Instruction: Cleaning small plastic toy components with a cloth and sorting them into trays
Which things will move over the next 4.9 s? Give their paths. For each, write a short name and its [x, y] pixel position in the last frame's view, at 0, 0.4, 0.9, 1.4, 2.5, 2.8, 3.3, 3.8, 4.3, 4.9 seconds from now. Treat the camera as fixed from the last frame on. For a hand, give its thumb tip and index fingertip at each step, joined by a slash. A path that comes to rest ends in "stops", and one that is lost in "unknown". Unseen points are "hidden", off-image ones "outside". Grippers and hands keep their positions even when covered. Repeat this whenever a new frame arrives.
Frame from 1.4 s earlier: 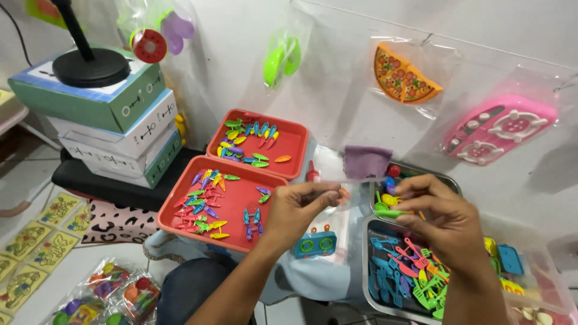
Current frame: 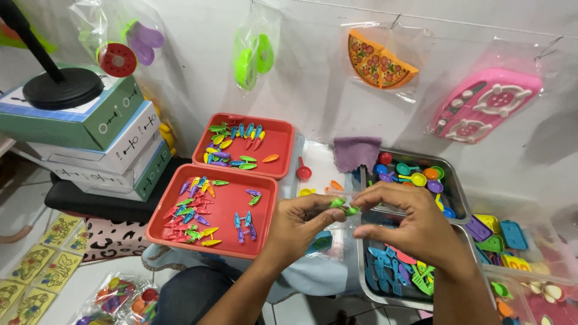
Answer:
clear plastic bag: [341, 226] [340, 226] [351, 183] [351, 171] [352, 169] [348, 171] [358, 156] [350, 161] stops
pair of small green toy utensils: [344, 207] [357, 204] [344, 185] [345, 187] [338, 197] [336, 189] [348, 185] [332, 201] [334, 209] [329, 204]
blue toy stove: [321, 241] [321, 241] [321, 241] [321, 241] [321, 241] [329, 240] [336, 228] [331, 227] [333, 229] [338, 221]
left hand: [340, 216]/[342, 204] [337, 236]/[343, 215] [333, 213]/[340, 206] [331, 212]/[339, 206] [339, 223]/[344, 209] [336, 220]/[343, 209] [339, 229]/[344, 210] [338, 226]/[338, 218] [339, 232]/[337, 222] [338, 235]/[336, 220]
right hand: [356, 235]/[357, 211] [365, 221]/[367, 208] [365, 213]/[385, 148] [369, 193]/[374, 158] [356, 191]/[350, 188] [352, 195]/[349, 177] [362, 180]/[356, 176] [346, 199]/[343, 187] [347, 198]/[344, 191] [349, 191]/[344, 178]

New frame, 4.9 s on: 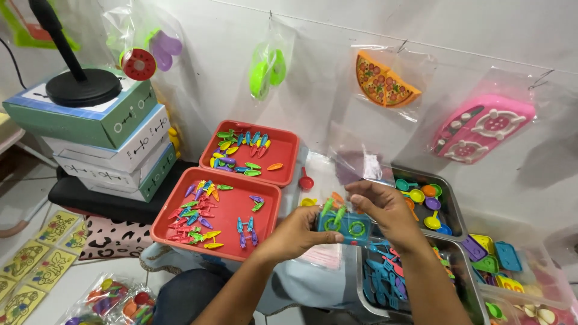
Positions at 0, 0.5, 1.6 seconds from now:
clear plastic bag: [354, 173] [339, 185] [349, 194]
left hand: [341, 242]/[340, 227] [341, 243]/[340, 229] [336, 218]/[333, 219]

